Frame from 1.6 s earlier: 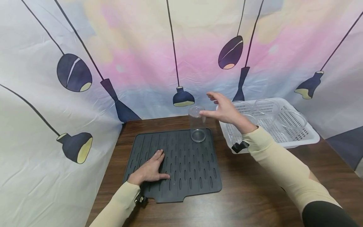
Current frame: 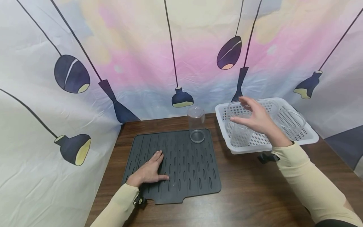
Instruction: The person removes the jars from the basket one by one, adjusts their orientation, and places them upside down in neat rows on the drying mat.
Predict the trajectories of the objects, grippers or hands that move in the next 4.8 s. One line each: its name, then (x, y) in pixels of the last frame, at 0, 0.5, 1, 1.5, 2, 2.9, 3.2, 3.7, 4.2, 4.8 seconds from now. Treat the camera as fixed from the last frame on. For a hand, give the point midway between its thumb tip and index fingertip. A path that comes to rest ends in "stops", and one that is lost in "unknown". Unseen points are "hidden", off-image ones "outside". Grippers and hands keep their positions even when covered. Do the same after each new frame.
right hand: (231, 108) (237, 112) (240, 117) (240, 122) (240, 124) (240, 127) (240, 128) (239, 128) (240, 126) (240, 122)

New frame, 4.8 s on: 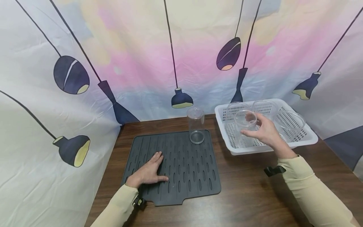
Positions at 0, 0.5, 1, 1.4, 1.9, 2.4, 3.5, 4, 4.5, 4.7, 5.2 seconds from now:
tall clear plastic jar: (242, 128) (242, 125) (240, 121) (237, 119) (233, 116) (227, 115) (214, 118) (211, 120) (210, 121) stops
left hand: (161, 168) (162, 166) (165, 156) (168, 148) (177, 140) (184, 132) (194, 124) stops
right hand: (239, 123) (239, 118) (237, 115) (232, 113) (225, 113) (220, 114) (207, 119) (204, 121) (203, 123) (201, 124) (200, 124)

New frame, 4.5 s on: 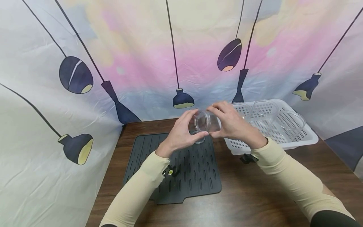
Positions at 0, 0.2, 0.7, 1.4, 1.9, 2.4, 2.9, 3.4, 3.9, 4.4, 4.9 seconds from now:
tall clear plastic jar: (210, 120) (210, 121) (210, 121) (213, 119) (214, 118) (215, 117) stops
left hand: (199, 122) (198, 121) (198, 122) (195, 120) (193, 120) (192, 119) (191, 119) (191, 118) (190, 119) (191, 120) (185, 122)
right hand: (204, 123) (202, 124) (201, 124) (212, 111) (229, 103) (234, 104) (236, 105) (236, 106) (231, 112) (232, 111) (234, 110)

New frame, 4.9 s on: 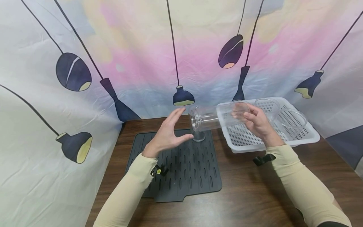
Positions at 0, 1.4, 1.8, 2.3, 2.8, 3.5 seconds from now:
tall clear plastic jar: (218, 117) (217, 123) (213, 125) (211, 128) (208, 129) (202, 135)
left hand: (186, 121) (164, 145) (163, 151) (162, 155) (162, 157) unknown
right hand: (235, 109) (233, 111) (228, 112) (218, 114) (209, 117) (196, 126)

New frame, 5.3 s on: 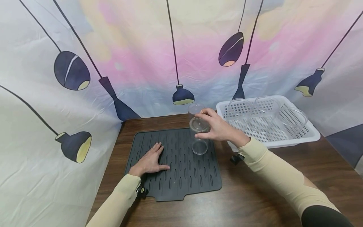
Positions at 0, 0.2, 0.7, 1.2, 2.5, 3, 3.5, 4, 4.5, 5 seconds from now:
right hand: (191, 127) (191, 126) (200, 121) (215, 112) (267, 102) (280, 102) (287, 104) (291, 107) (294, 111) (291, 115)

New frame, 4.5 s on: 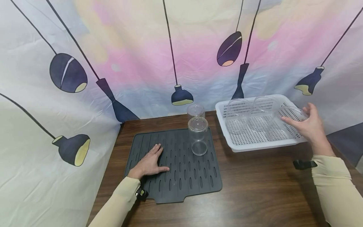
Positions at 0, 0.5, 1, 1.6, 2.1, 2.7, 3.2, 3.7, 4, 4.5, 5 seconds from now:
wide clear plastic jar: (286, 122) (287, 122) (286, 122) (286, 121) (288, 119) (288, 112) (282, 111) (273, 109) (269, 109) (260, 108) (248, 109)
right hand: (294, 110) (291, 114) (289, 118) (291, 116) (290, 114) (289, 105) (280, 104) (268, 103) (261, 103) (250, 103) (236, 105)

